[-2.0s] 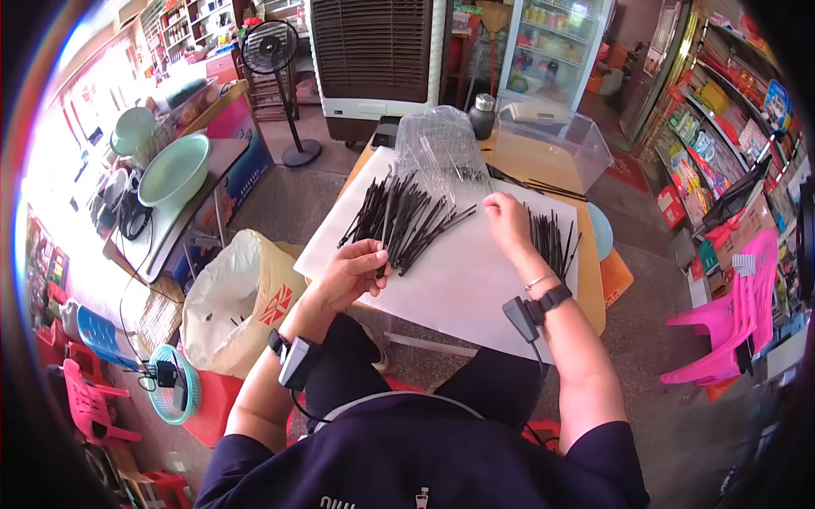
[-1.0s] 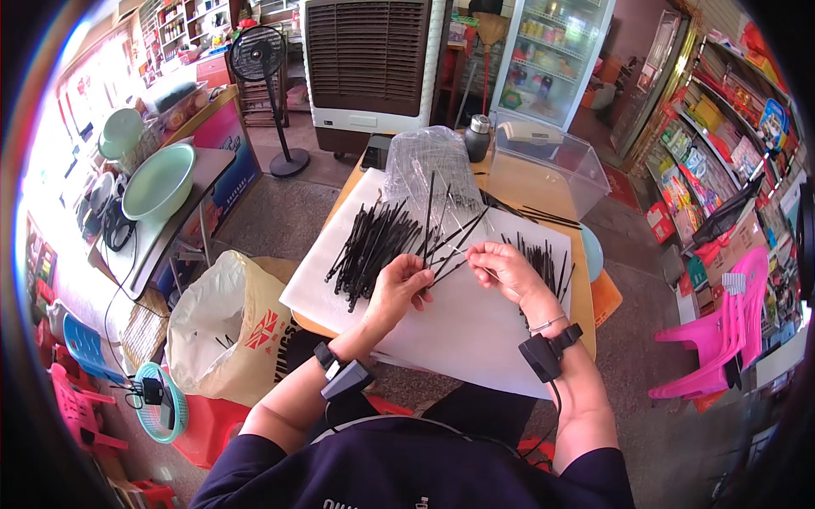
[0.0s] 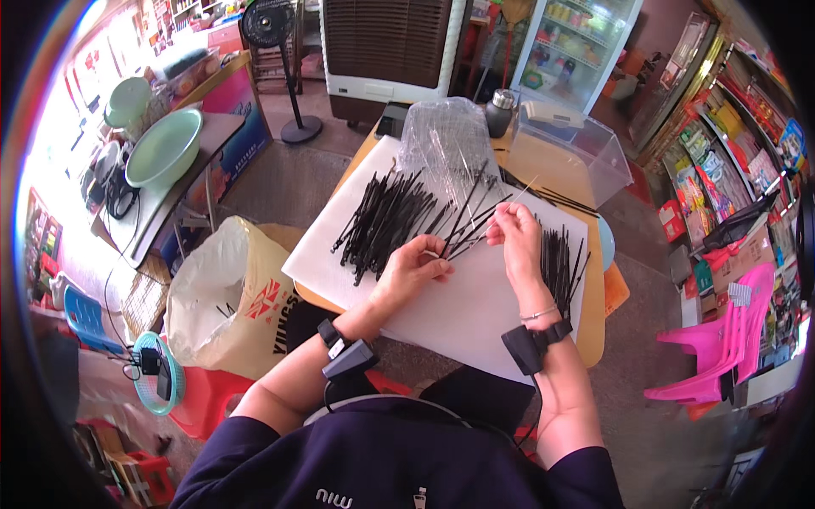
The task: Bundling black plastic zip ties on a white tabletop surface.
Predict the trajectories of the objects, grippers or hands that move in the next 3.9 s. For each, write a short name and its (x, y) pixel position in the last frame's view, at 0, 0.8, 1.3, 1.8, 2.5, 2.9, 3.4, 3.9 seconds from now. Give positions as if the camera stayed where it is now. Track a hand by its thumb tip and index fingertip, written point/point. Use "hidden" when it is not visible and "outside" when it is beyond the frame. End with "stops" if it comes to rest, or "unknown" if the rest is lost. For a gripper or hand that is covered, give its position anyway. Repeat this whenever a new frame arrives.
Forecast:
black hinged plastic strip: (463, 211) (486, 220) (466, 210) (473, 210) (477, 211) (489, 221) (455, 216) (451, 218)
thin silver metal rod: (497, 211) (490, 237) (482, 241) (486, 246) (488, 250) (496, 259) (482, 235) (488, 248)
left hand: (446, 264)/(443, 254) (456, 259)/(466, 252) (455, 265)/(461, 248) (457, 266)/(465, 250) (458, 268)/(467, 253) (462, 274)/(474, 259) (460, 266)/(455, 265) (463, 266)/(460, 264)
right hand: (499, 210)/(496, 210) (501, 231)/(497, 230) (494, 236)/(490, 232) (483, 243)/(479, 243) (480, 244)/(477, 243) (477, 248)/(472, 248) stops

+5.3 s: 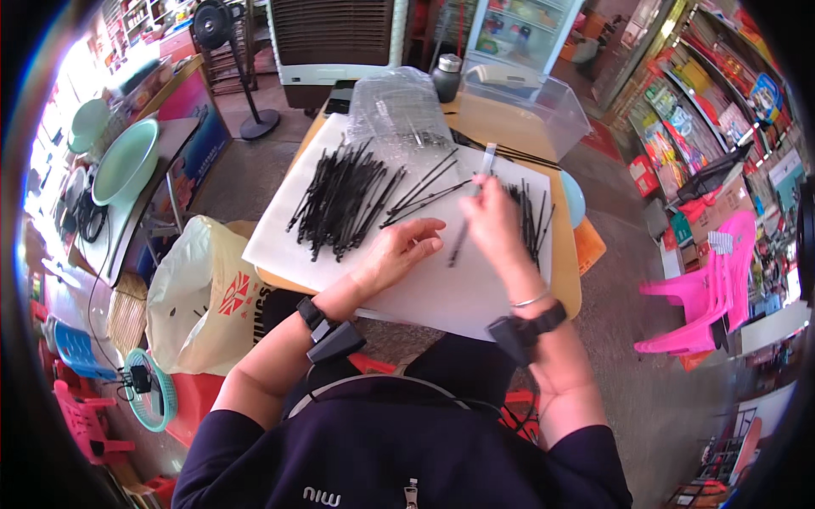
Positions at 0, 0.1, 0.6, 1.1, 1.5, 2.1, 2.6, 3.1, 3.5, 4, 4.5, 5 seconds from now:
black hinged plastic strip: (469, 214) (521, 202) hidden hidden hidden hidden hidden hidden hidden hidden hidden hidden
thin silver metal rod: (476, 193) (525, 189) hidden hidden hidden hidden hidden hidden hidden hidden hidden hidden
black hinged plastic strip: hidden hidden (406, 176) (341, 147) (373, 194) (422, 167) (405, 167) (408, 164) (415, 162) (413, 163) (420, 163) (427, 167)
thin silver metal rod: hidden hidden hidden hidden hidden hidden (442, 183) (482, 183) (458, 209) (453, 183) (441, 195) (442, 205)
left hand: (438, 243)/(440, 228) (415, 226)/(416, 214) (384, 214)/(379, 211) (321, 190)/(318, 185) (360, 203)/(366, 192) (409, 215)/(413, 211) (400, 214)/(406, 210) (406, 217)/(408, 206) (407, 218)/(410, 204) (409, 220)/(414, 205) (408, 223)/(411, 210) (409, 224)/(412, 211)
right hand: (467, 197)/(479, 186) (514, 199)/(524, 186) (440, 219)/(449, 213) (387, 217)/(391, 217) (397, 182)/(388, 183) (443, 176)/(452, 173) (445, 193)/(451, 200) (493, 189)/(492, 186) (481, 209)/(481, 206) (473, 163)/(471, 170) (452, 185)/(450, 185) (444, 193)/(440, 193)

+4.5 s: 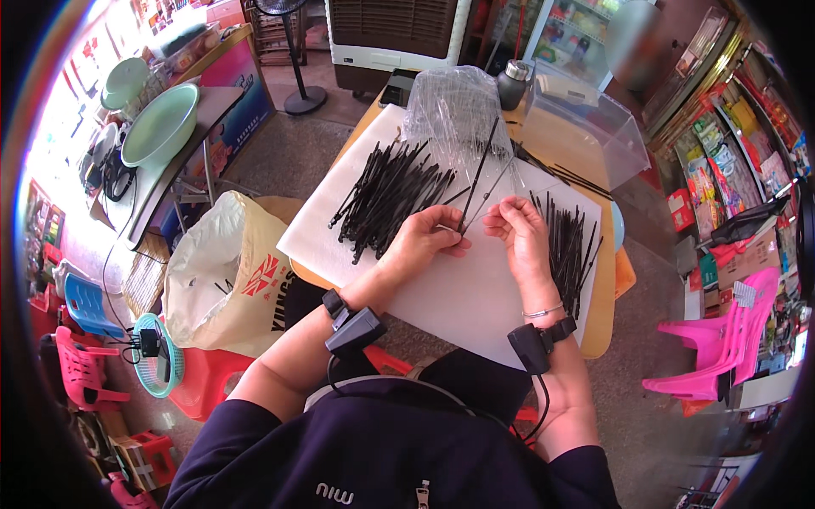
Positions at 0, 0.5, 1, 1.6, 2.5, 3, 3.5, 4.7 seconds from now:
black hinged plastic strip: (478, 174) (484, 180) (493, 186) (434, 189) (461, 232) (516, 228) hidden hidden
thin silver metal rod: (494, 211) (493, 222) (505, 227) (493, 211) (493, 198) (529, 209) hidden hidden
left hand: (456, 235)/(460, 222) (458, 237)/(462, 224) (464, 240)/(465, 234) (456, 228)/(456, 226) (465, 231)/(467, 230) (487, 269)/(486, 250) (407, 236)/(411, 219) (448, 218)/(451, 208)
right hand: (507, 203)/(504, 203) (497, 209)/(493, 208) (494, 207)/(491, 209) (490, 212)/(476, 212) (479, 215)/(479, 220) (511, 210)/(526, 198) (455, 215)/(457, 201) (528, 235)/(514, 238)

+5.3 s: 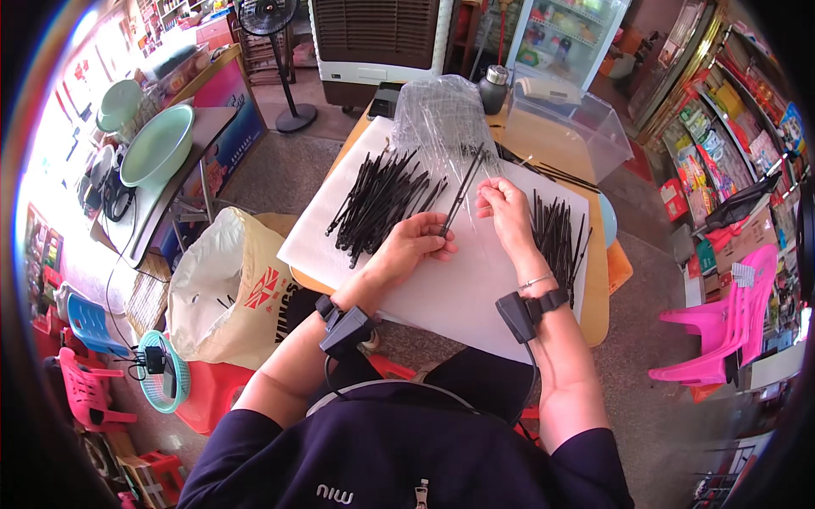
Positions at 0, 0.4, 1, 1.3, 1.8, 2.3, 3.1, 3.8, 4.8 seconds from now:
thin silver metal rod: (497, 182) (489, 203) (479, 212) (474, 213) (479, 212) (481, 217) (484, 221) (482, 203) (479, 204)
right hand: (484, 186)/(479, 187) (501, 199)/(496, 198) (495, 200)/(491, 200) (480, 209)/(477, 209) (481, 209)/(476, 210) (481, 210)/(474, 210) (477, 210)/(471, 210) (466, 221)/(460, 216) (467, 214)/(461, 220)

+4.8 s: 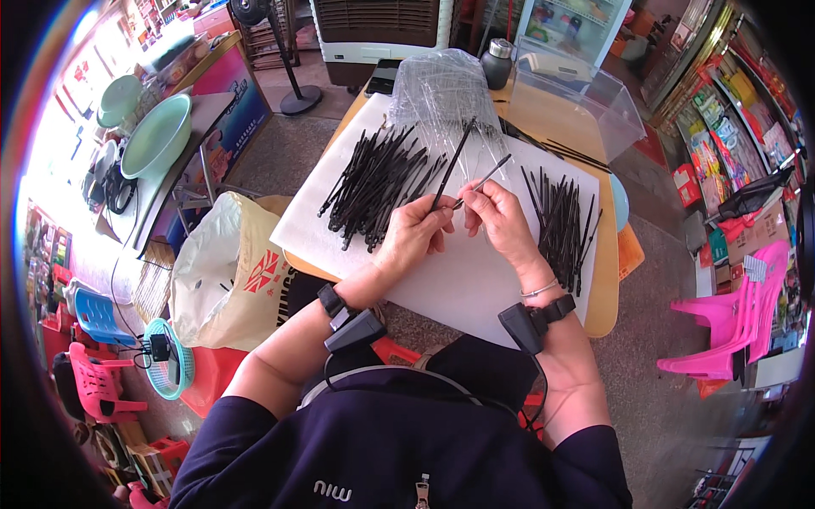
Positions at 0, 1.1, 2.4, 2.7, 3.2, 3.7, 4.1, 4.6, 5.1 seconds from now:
black hinged plastic strip: hidden hidden (431, 192) (421, 178) (397, 182) (468, 197) (473, 156) (477, 151) (483, 155)
thin silver metal rod: hidden hidden (513, 188) (504, 184) (474, 188) (486, 193) (508, 177) (504, 187) (500, 195)
left hand: (449, 211)/(456, 208) (407, 226)/(398, 217) (404, 233)/(402, 223) (390, 199)/(392, 194) (353, 167)/(355, 162) (407, 204)/(415, 196) (453, 204)/(458, 198) (462, 214)/(467, 206) (467, 218)/(472, 207)
right hand: (468, 193)/(462, 199) (565, 203)/(580, 192) (523, 183)/(513, 188) (492, 183)/(488, 188) (474, 195)/(470, 199) (484, 191)/(476, 190) (508, 184)/(496, 179) (505, 192)/(501, 193) (503, 190)/(495, 189)

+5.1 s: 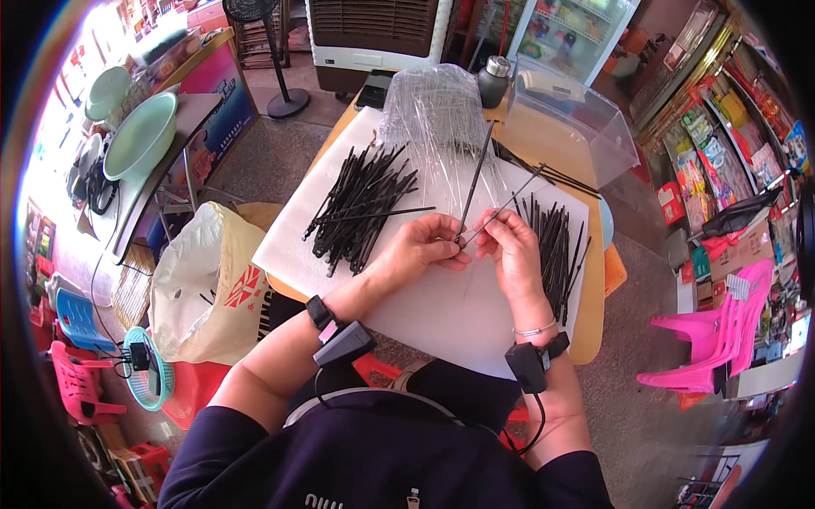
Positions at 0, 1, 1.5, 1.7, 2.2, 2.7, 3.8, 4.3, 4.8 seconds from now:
black hinged plastic strip: (475, 181) (488, 189) (481, 203) (457, 183) (471, 200) (439, 214) (429, 210) (415, 206) (491, 240)
thin silver metal rod: (490, 223) (496, 230) (482, 250) (475, 257) (491, 225) (484, 218) (484, 218) (479, 206) (506, 212)
left hand: (455, 245)/(461, 234) (460, 249)/(467, 243) (462, 244)/(462, 244) (446, 225)/(449, 227) (458, 252)/(453, 250) (460, 251)/(453, 246) (460, 251)/(459, 239) (452, 246)/(452, 240) (472, 277)/(475, 257)
right hand: (493, 218)/(486, 216) (489, 221)/(482, 218) (481, 238)/(472, 223) (465, 256)/(456, 224) (481, 232)/(475, 227) (480, 233)/(471, 227) (482, 234)/(470, 222) (465, 225)/(466, 224) (486, 222)/(502, 209)

